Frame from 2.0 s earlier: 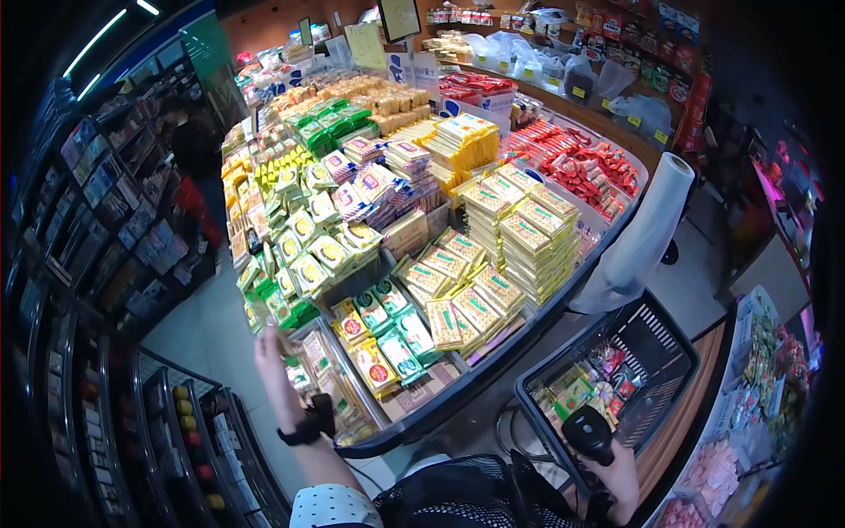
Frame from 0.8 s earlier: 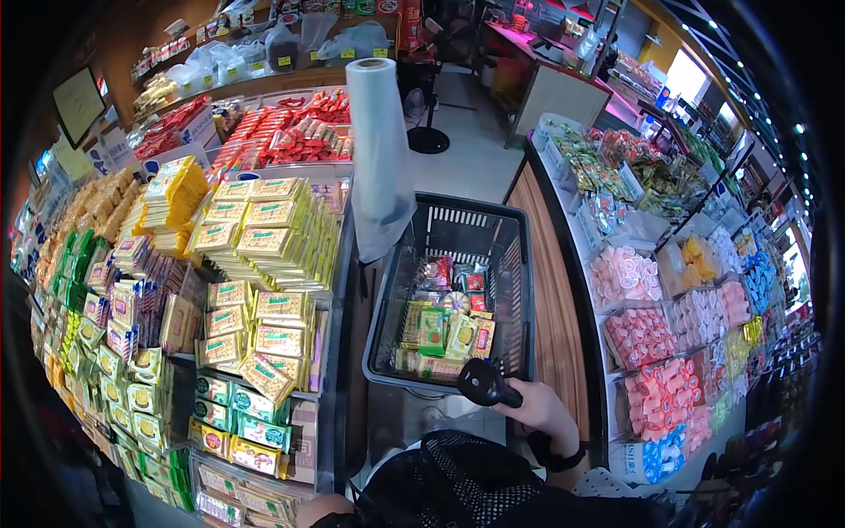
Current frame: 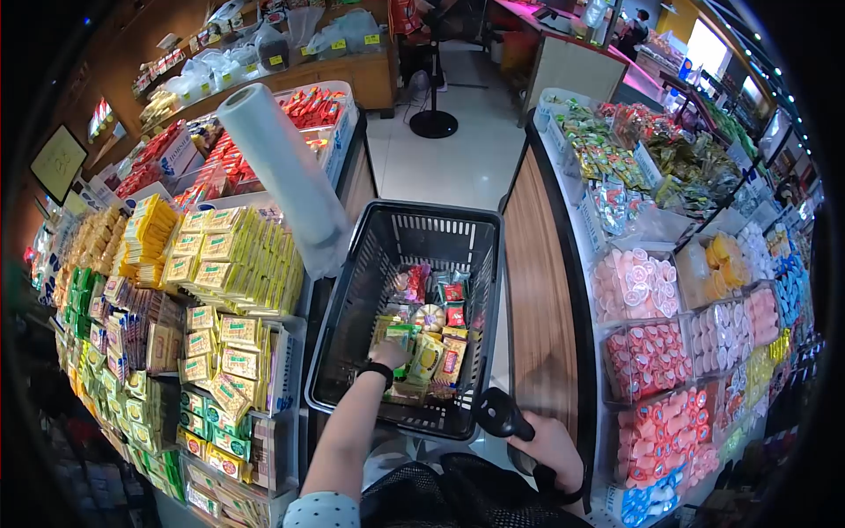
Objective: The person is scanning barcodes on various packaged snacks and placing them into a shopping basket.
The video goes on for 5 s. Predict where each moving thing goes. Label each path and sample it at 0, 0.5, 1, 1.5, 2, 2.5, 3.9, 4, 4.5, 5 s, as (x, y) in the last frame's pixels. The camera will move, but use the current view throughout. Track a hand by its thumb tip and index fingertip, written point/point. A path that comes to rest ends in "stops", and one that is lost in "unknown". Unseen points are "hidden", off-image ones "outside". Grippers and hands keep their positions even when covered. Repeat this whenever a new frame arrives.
black barcode scanner: (502, 416) (521, 400) (380, 445) (249, 483) (229, 471) (271, 452) (481, 380) (482, 377) (489, 373) (481, 382)
green-edged snack packet: (400, 342) (388, 321) (270, 420) (183, 520) (141, 493) hidden hidden hidden hidden hidden
pale green lemon biscuit packet: (426, 359) (426, 359) (426, 359) (426, 359) (426, 359) (426, 359) (429, 348) (427, 342) (406, 359) (419, 365)
left hand: (410, 353)/(387, 335) (401, 338)/(385, 337) (299, 436)/(251, 398) (197, 525)/(164, 509) (150, 510)/(140, 496) (151, 471)/(132, 455) (443, 361)/(421, 327) (437, 355)/(418, 324) (421, 369)/(404, 338) (434, 383)/(423, 350)
right hand: (509, 437)/(517, 416) (513, 429)/(519, 408) (378, 486)/(374, 470) (263, 510)/(264, 500) (237, 494)/(239, 484) (269, 477)/(275, 468) (478, 394)/(475, 399) (480, 390)/(474, 397) (494, 384)/(481, 404) (485, 396)/(475, 399)

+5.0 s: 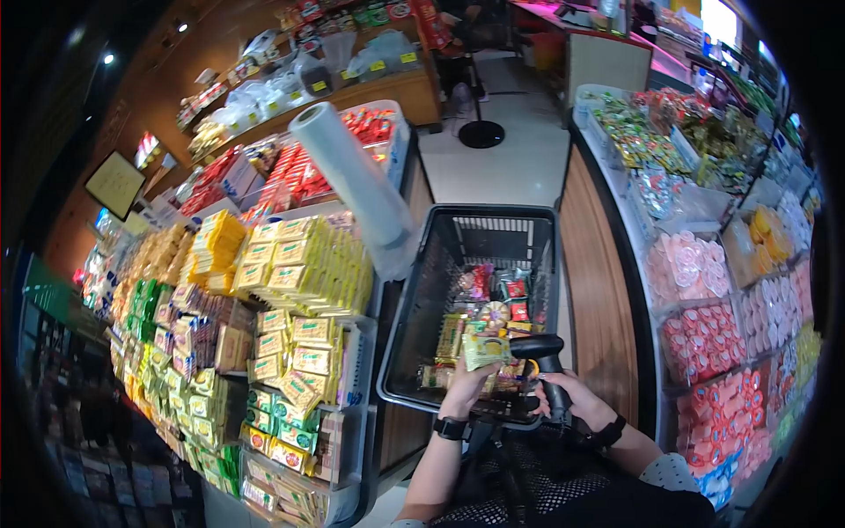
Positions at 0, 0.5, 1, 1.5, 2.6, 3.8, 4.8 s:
black barcode scanner: (543, 359) (545, 365) (545, 370) (534, 375) (551, 347) (554, 355) (431, 385)
pale green lemon biscuit packet: (486, 348) (392, 394) (171, 429) (185, 412) hidden hidden hidden
pale green lemon biscuit packet: hidden (495, 355) (495, 355) (495, 355) (494, 337) (460, 348) (224, 433)
left hand: (500, 364)/(489, 334) (386, 396)/(387, 370) (179, 429)/(167, 417) (185, 428)/(177, 407) (507, 360)/(495, 345) (484, 358)/(466, 327) (222, 433)/(201, 419)
right hand: (546, 372)/(537, 377) (550, 373)/(536, 380) (554, 373)/(540, 385) (544, 383)/(530, 382) (545, 365)/(542, 371) (556, 377)/(546, 381) (428, 405)/(430, 408)

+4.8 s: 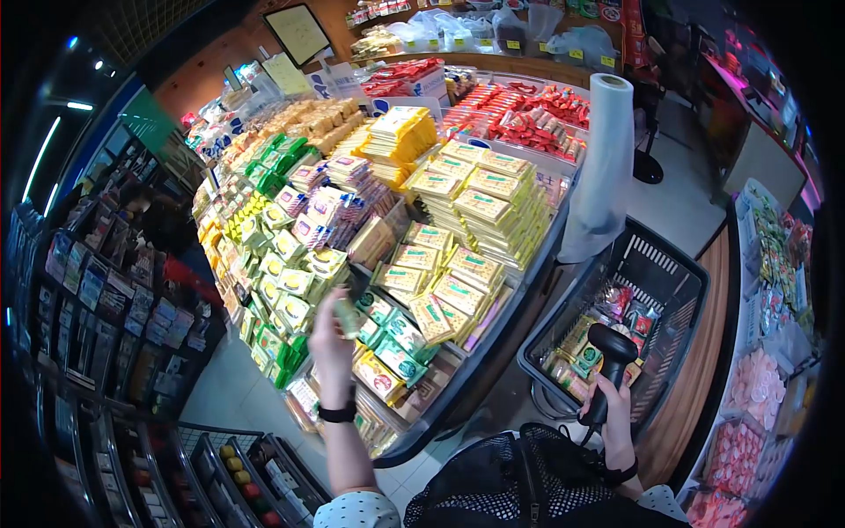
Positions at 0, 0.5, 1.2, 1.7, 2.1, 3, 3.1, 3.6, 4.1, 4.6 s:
black barcode scanner: (613, 356) (581, 352) (650, 365) (665, 378) (675, 380) (668, 359) (658, 357) (586, 351) (532, 360) (529, 363)
pale green lemon biscuit packet: (346, 317) (279, 262) hidden hidden hidden hidden hidden hidden hidden hidden
clear-wrapped cracker packet: (576, 382) (576, 382) (576, 382) (576, 382) (586, 379) (581, 317) (576, 327) (532, 337) (433, 363) (332, 404)
left hand: (358, 316)/(344, 291) (279, 272)/(282, 255) (304, 257)/(302, 234) (592, 341)/(606, 322) (584, 383)/(591, 368) (580, 297)/(597, 315) (573, 304)/(592, 321) (536, 338)/(535, 314) (438, 374)/(429, 338) (335, 411)/(335, 395)
right hand: (602, 373)/(598, 377) (571, 363)/(566, 367) (639, 366)/(632, 369) (654, 385)/(648, 390) (663, 392)/(660, 393) (657, 374)/(650, 378) (646, 373)/(640, 376) (586, 377)/(570, 372) (532, 380)/(523, 382) (532, 378)/(521, 381)

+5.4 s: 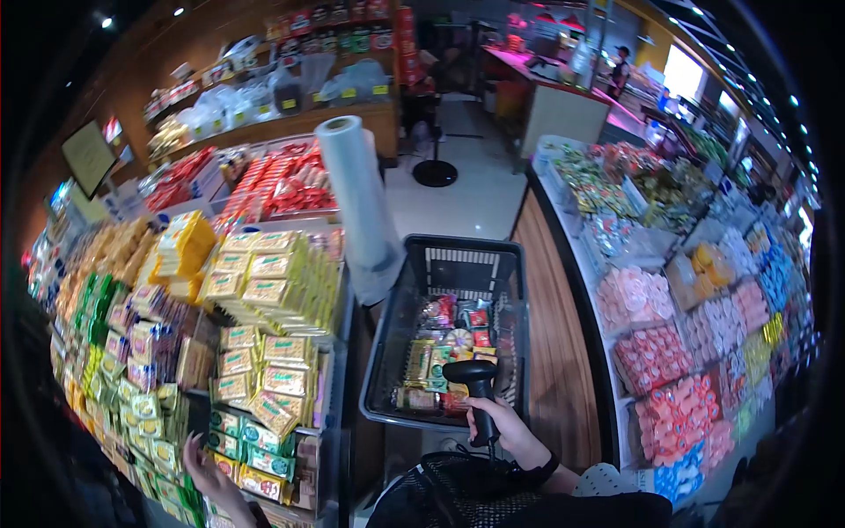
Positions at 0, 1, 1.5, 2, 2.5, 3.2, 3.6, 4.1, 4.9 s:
black barcode scanner: (474, 384) (571, 397) (575, 397) (560, 391) (467, 406) (354, 507) (331, 503) (347, 476) (503, 392)
clear-wrapped cracker packet: (417, 399) (417, 399) (414, 390) (440, 355) (364, 417) (285, 497) outside (219, 523) hidden
left hand: (213, 458)/(193, 438) (455, 366)/(435, 345) (419, 388)/(414, 385) (443, 364)/(436, 334) (340, 412)/(387, 387) (267, 485)/(287, 471) outside (235, 517)/outside (451, 360)/(438, 345)
right hand: (472, 397)/(468, 403) (572, 411)/(557, 410) (576, 408)/(560, 409) (561, 403)/(545, 405) (475, 437)/(458, 429) outside/(367, 513) (351, 527)/(349, 515) (364, 501)/(364, 482) (502, 417)/(499, 411)

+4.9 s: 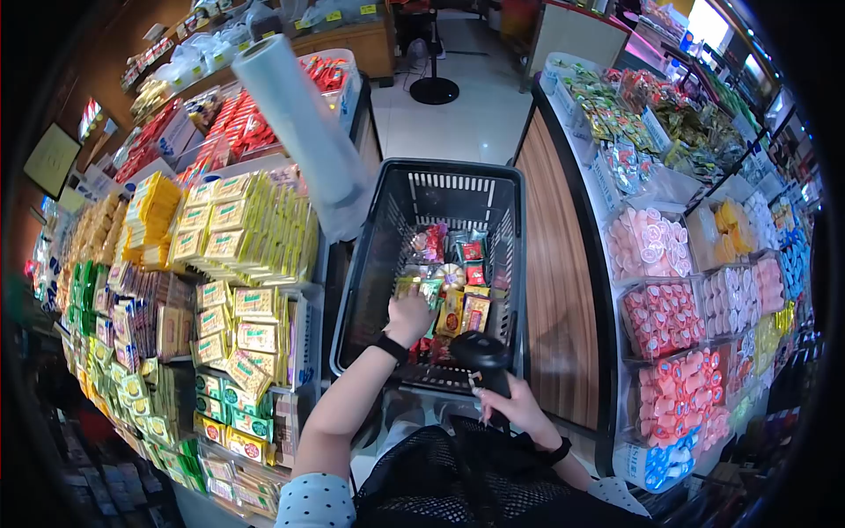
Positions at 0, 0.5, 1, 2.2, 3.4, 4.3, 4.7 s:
black barcode scanner: (485, 360) (491, 366) (494, 363) (353, 380) (503, 340) (505, 341) (418, 381)
yellow-edged cracker packet: (407, 289) (407, 294) (405, 298) (269, 341) hidden hidden hidden
yellow-edged cracker packet: hidden hidden hidden (311, 337) (408, 294) (398, 265) (365, 330)
left hand: (432, 309)/(419, 291) (427, 311)/(395, 291) (411, 283)/(414, 289) (238, 329)/(269, 319) (427, 287)/(408, 276) (388, 254)/(412, 259) (323, 321)/(365, 328)
right hand: (480, 392)/(479, 382) (492, 394)/(483, 386) (491, 382)/(482, 378) (366, 419)/(360, 386) (496, 374)/(509, 349) (495, 380)/(508, 355) (438, 417)/(432, 378)

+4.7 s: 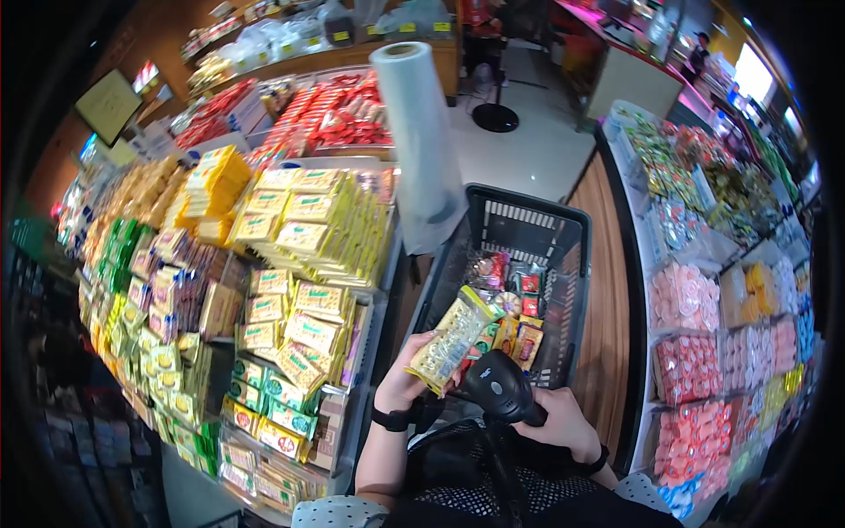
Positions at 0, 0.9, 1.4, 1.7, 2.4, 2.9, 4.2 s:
black barcode scanner: (502, 389) (482, 377) (566, 350) (615, 365) (626, 369) (554, 360) (490, 355)
yellow-edged cracker packet: (450, 339) (298, 357) (308, 357) stops
cracker packet with striped ends: (527, 346) (527, 346) (527, 346) (527, 337) (525, 306) (451, 343) (164, 339)
left hand: (424, 325)/(462, 336) (310, 348)/(271, 358) (432, 299)/(409, 279) (539, 333)/(525, 316) (549, 316)/(527, 284) (475, 370)/(457, 312) (174, 350)/(152, 321)
right hand: (515, 423)/(514, 388) (488, 410)/(496, 375) (551, 379)/(559, 365) (597, 379)/(598, 371) (610, 387)/(611, 377) (547, 403)/(535, 372) (488, 384)/(480, 376)

